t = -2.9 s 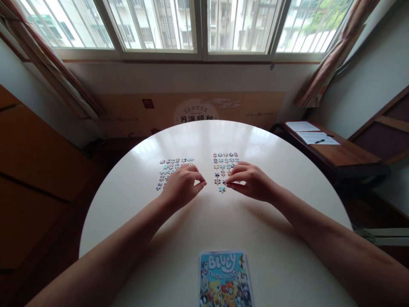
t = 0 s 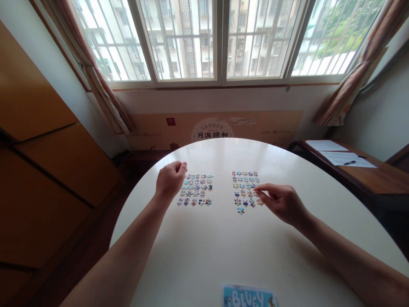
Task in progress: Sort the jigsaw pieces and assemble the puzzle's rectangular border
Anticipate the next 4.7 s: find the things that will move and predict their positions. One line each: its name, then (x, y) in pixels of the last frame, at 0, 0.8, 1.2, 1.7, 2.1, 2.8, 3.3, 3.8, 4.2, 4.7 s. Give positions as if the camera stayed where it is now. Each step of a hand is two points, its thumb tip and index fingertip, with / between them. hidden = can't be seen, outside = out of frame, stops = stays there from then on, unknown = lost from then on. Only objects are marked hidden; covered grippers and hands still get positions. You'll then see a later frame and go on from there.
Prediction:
blue and yellow jigsaw piece: (193, 177) (193, 177) (193, 177) (193, 177) (193, 177) (192, 177) (197, 175) (224, 182) (235, 222) (237, 224)
left hand: (186, 164)/(186, 173) (180, 165)/(186, 165) (178, 169)/(184, 167) (173, 173)/(175, 170) (168, 170)/(166, 167) (187, 177)/(193, 178) (194, 171)/(196, 172) (219, 180)/(225, 183) (228, 227)/(234, 228) (231, 223)/(233, 221)
right hand: (259, 193)/(256, 194) (259, 194)/(255, 194) (259, 194)/(255, 194) (259, 193)/(257, 195) (259, 192)/(257, 193) (260, 191)/(257, 192) (261, 190)/(256, 191) (264, 188)/(259, 189) (254, 206)/(249, 209) (249, 209)/(243, 212)

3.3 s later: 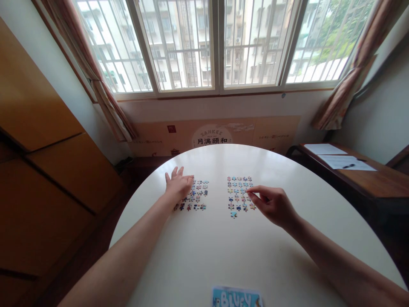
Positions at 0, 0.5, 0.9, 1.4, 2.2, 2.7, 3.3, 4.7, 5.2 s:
blue and yellow jigsaw piece: (194, 181) (219, 187) (227, 227) (229, 229) (235, 221) stops
left hand: (191, 177)/(193, 178) (214, 186)/(220, 188) (221, 231)/(226, 232) (223, 227)/(226, 225) (231, 219)/(233, 221) (230, 221)/(232, 220) (229, 221)/(232, 221) (232, 218)/(230, 220) (231, 218)/(233, 217)
right hand: (251, 195)/(248, 196) (254, 193)/(250, 194) (246, 210)/(241, 214) (241, 213)/(236, 217) (241, 218)/(239, 223) (239, 222)/(237, 222) (241, 223)/(235, 222) (240, 216)/(239, 221) (241, 219)/(240, 223)

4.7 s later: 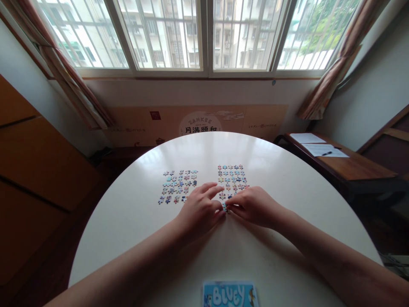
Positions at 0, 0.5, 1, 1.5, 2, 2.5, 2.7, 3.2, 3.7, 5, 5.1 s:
multicoloured jigsaw piece: (194, 177) (194, 177) (194, 177) (194, 177) (194, 177) (194, 177) (194, 177) (194, 177) (194, 177) (202, 180) (207, 184)
left hand: (223, 209)/(221, 212) (222, 209)/(224, 208) (222, 209)/(224, 212) (221, 208)/(224, 210) (214, 199)/(214, 199) (214, 197)/(213, 197) (214, 197)/(213, 197) (167, 160)/(164, 164) (156, 166)/(152, 168) (198, 181)/(202, 181) (203, 185)/(207, 186)
right hand: (231, 207)/(231, 212) (233, 210)/(231, 214) (234, 206)/(232, 209) (232, 208)/(229, 213) (233, 209)/(230, 213) (235, 209)/(231, 212) (235, 209)/(231, 211) (234, 206)/(227, 201) (238, 198)/(238, 202) (242, 193)/(231, 194) (241, 194)/(231, 195)

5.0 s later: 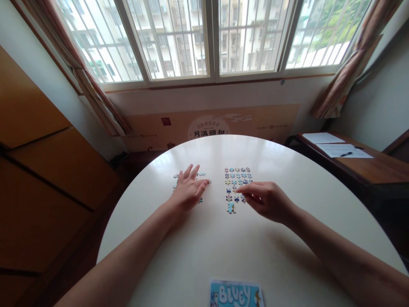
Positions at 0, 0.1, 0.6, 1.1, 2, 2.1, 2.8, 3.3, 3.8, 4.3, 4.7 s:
multicoloured jigsaw piece: (209, 182) (214, 186) (212, 207) (212, 209) (224, 215) (225, 216) (231, 213) stops
left hand: (205, 183)/(210, 183) (210, 186)/(214, 188) (208, 211)/(213, 206) (209, 212)/(212, 208) (221, 213)/(223, 214) (222, 214)/(223, 215) (227, 210)/(230, 213) (230, 215)/(232, 213) (229, 217)/(233, 216) (225, 215)/(229, 208) (225, 212)/(226, 215)
right hand: (247, 195)/(237, 196) (247, 195)/(237, 196) (247, 195)/(237, 196) (243, 204)/(235, 208) (237, 209)/(234, 215) (236, 209)/(234, 215) (236, 210)/(236, 214) (236, 210)/(235, 214) (236, 210)/(234, 214) (236, 210)/(236, 215) (237, 208)/(234, 211)

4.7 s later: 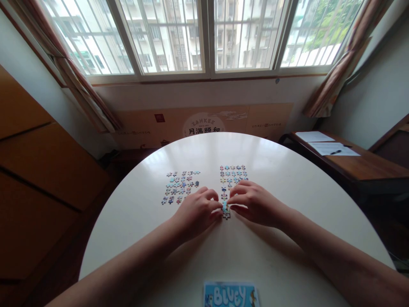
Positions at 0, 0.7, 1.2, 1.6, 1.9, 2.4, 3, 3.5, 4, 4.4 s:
left hand: (220, 212)/(221, 214) (220, 210)/(225, 212) (221, 212)/(225, 210) (219, 213)/(218, 215) (222, 216)/(221, 218) (215, 203)/(214, 206) (181, 169)/(180, 172) (191, 174)/(190, 177) (190, 174)/(189, 177) (185, 170)/(184, 173)
right hand: (232, 207)/(229, 210) (231, 220)/(230, 224) (233, 216)/(228, 217) (234, 213)/(231, 211) (231, 216)/(229, 213) (234, 216)/(230, 209) (233, 216)/(230, 213) (234, 214)/(232, 209) (237, 208)/(236, 205) (239, 197)/(238, 197)

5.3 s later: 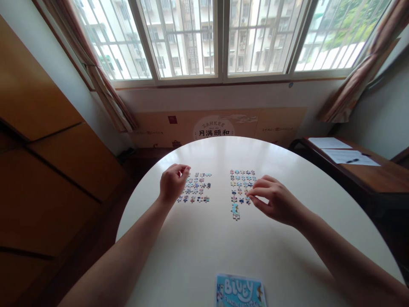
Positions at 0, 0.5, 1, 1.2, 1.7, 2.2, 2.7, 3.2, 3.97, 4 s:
left hand: (187, 168)/(189, 171) (186, 167)/(188, 171) (187, 166)/(189, 170) (185, 165)/(187, 168) (183, 173)/(183, 175) (186, 180)/(188, 181) (183, 177)/(186, 179) (180, 169)/(182, 170) (194, 173)/(193, 172) (195, 173)/(194, 172)
right hand: (252, 197)/(248, 200) (251, 200)/(247, 202) (246, 199)/(242, 202) (244, 200)/(243, 205) (253, 203)/(272, 216) (252, 203)/(269, 216) (253, 202)/(271, 214) (257, 198)/(274, 211) stops

